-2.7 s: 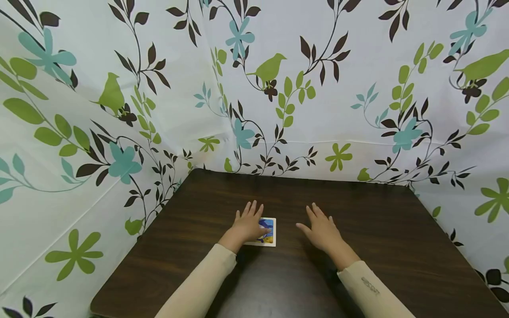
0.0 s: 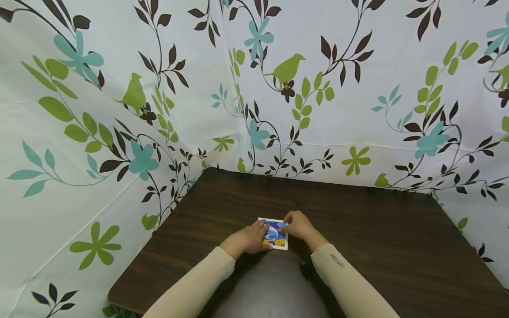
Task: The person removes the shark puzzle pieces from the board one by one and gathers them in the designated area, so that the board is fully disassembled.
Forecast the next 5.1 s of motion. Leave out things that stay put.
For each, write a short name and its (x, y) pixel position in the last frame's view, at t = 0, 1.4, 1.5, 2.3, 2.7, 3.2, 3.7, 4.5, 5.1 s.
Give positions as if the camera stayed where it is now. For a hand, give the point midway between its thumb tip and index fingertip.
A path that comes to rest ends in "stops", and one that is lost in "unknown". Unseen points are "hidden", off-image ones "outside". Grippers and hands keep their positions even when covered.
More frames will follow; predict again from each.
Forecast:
light blue corner puzzle piece: (282, 225) (280, 226) (280, 226) (281, 225) (282, 220) (333, 222) (385, 245) (391, 250) (391, 251)
right hand: (281, 230) (280, 230) (279, 230) (278, 228) (281, 223) (335, 222) (387, 242) (396, 249) (397, 251)

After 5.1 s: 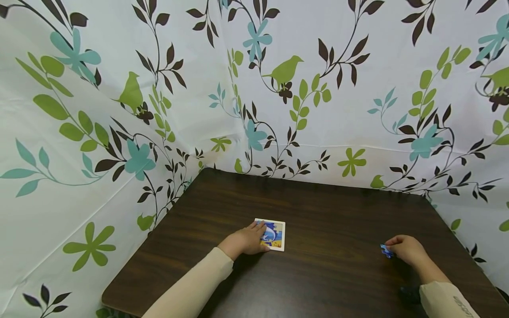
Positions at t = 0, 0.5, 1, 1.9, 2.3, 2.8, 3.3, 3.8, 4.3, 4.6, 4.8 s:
right hand: (392, 251) (389, 245) (351, 226) (279, 224) (271, 228) stops

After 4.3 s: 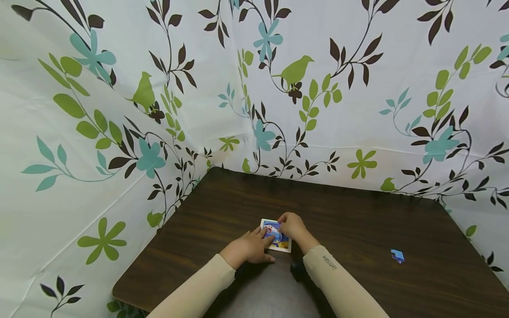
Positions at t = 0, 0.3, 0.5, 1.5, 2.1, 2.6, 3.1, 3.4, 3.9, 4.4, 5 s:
dark blue edge puzzle piece: (276, 225) (276, 225) (276, 225) (298, 219) (353, 235) (374, 246) stops
right hand: (277, 230) (277, 230) (278, 229) (303, 223) (361, 236) (382, 247) (383, 248) (383, 250) (383, 250) (377, 243) (334, 224)

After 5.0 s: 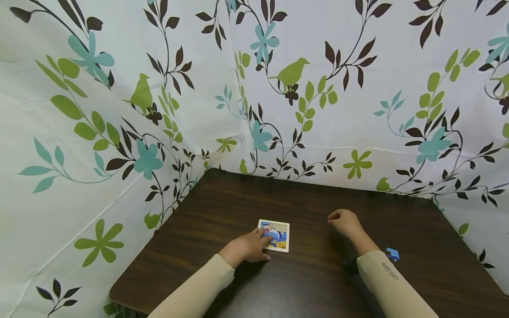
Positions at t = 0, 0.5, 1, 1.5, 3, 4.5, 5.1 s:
blue and white corner puzzle piece: (266, 225) (266, 225) (266, 225) (265, 225) (264, 225) (270, 219) (311, 224)
right hand: (331, 224) (295, 221) (274, 226) (266, 228) (264, 230) (272, 222) (316, 226)

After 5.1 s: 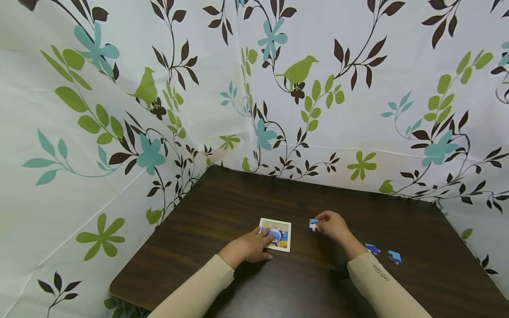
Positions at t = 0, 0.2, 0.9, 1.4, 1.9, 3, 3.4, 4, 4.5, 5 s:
blue and white corner puzzle piece: (314, 224) (333, 229) (349, 240) stops
right hand: (318, 227) (337, 230) (355, 241) (354, 243) (353, 243) (322, 229) (303, 223) (285, 231) (280, 239) (280, 240)

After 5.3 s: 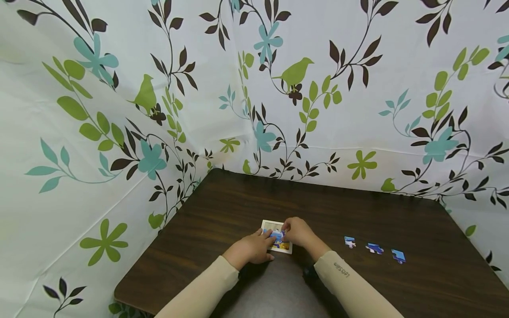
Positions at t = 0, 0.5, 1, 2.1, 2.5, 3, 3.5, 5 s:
blue and purple side puzzle piece: (284, 236) (284, 237) (285, 236) (284, 236) (294, 230) (380, 255) (404, 274) hidden
right hand: (282, 240) (282, 241) (283, 238) (282, 239) (296, 232) (379, 253) (403, 274) unknown

